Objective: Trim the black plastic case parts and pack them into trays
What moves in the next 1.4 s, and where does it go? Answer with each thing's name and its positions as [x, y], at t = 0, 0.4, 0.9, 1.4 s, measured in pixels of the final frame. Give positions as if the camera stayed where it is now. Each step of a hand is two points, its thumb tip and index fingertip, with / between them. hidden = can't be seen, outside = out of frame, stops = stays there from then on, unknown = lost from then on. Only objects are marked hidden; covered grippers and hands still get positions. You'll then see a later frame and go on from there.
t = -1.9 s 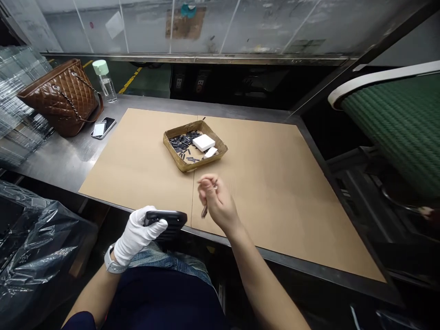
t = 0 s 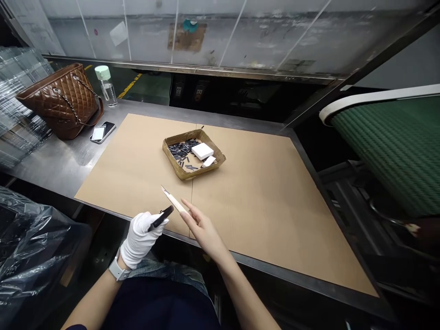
white utility knife: [178, 205] [172, 204] [163, 215] [184, 196]
right hand: [181, 210]/[177, 200] [181, 218]/[171, 205] [176, 230]/[160, 217] [187, 212]/[180, 201]

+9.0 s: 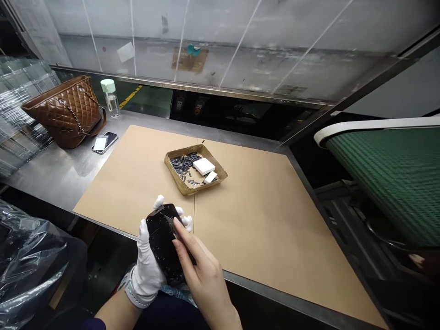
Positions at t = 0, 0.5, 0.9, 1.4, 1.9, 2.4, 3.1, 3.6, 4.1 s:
black ribbed plastic case part: [166, 243] [168, 245] [172, 243] [173, 242] [178, 242] [164, 229] [166, 228] [166, 227] hidden
white utility knife: [181, 241] [180, 239] [184, 239] [178, 239] [190, 227] [206, 226] [194, 234] [197, 238] [201, 238]
left hand: [142, 219]/[158, 202] [147, 218]/[160, 201] [152, 216]/[163, 199] [155, 221]/[162, 201] [160, 228]/[165, 205] [149, 201]/[156, 188] [157, 201]/[162, 202] [160, 203]/[165, 214] unknown
right hand: [177, 243]/[171, 217] [179, 242]/[170, 218] [183, 238]/[173, 214] [179, 237]/[171, 213] [182, 221]/[177, 230] [222, 199]/[209, 220] [210, 208]/[196, 234] [219, 215]/[200, 238] [190, 238]/[182, 233]

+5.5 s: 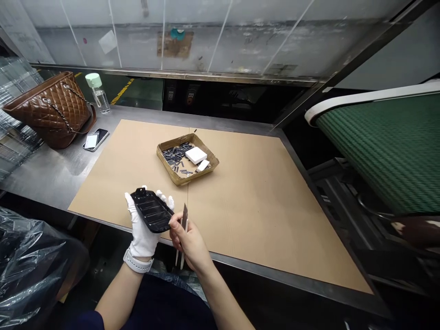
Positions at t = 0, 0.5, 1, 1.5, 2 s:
black ribbed plastic case part: [153, 210] [174, 217] [201, 252] [157, 229] [153, 203]
white utility knife: [184, 237] [225, 207] stops
left hand: [135, 194]/[149, 191] [176, 215]/[171, 212] [200, 232]/[200, 223] [164, 238]/[166, 220] [158, 207]/[160, 193]
right hand: [170, 218]/[170, 225] [228, 228]/[227, 217] unknown

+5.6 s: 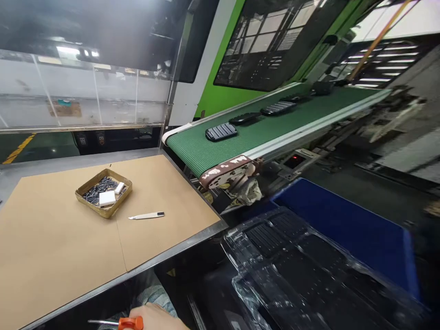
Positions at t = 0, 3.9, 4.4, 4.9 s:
black ribbed plastic case part: [221, 132] [221, 132] [214, 128] [78, 109]
right hand: outside [164, 231]/[166, 219] [198, 132]/[208, 127] [124, 163]/[114, 166]

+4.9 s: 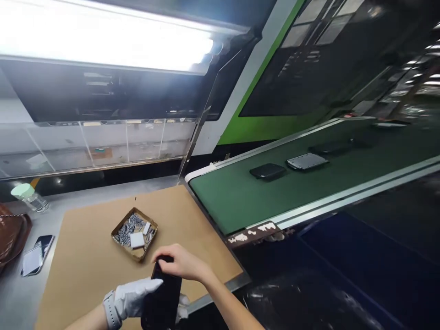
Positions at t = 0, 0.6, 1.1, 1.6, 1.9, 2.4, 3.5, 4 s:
black ribbed plastic case part: [162, 295] [115, 273] [113, 263] [101, 289] [88, 294] [115, 272] [117, 274] [120, 277]
white utility knife: [172, 264] [172, 264] [172, 264] [172, 264] [172, 264] hidden [139, 260] [131, 266]
right hand: [166, 254]/[158, 256] [120, 284]/[134, 242] [129, 267]/[124, 265] [128, 245]/[122, 243] [153, 239]/[155, 242] unknown

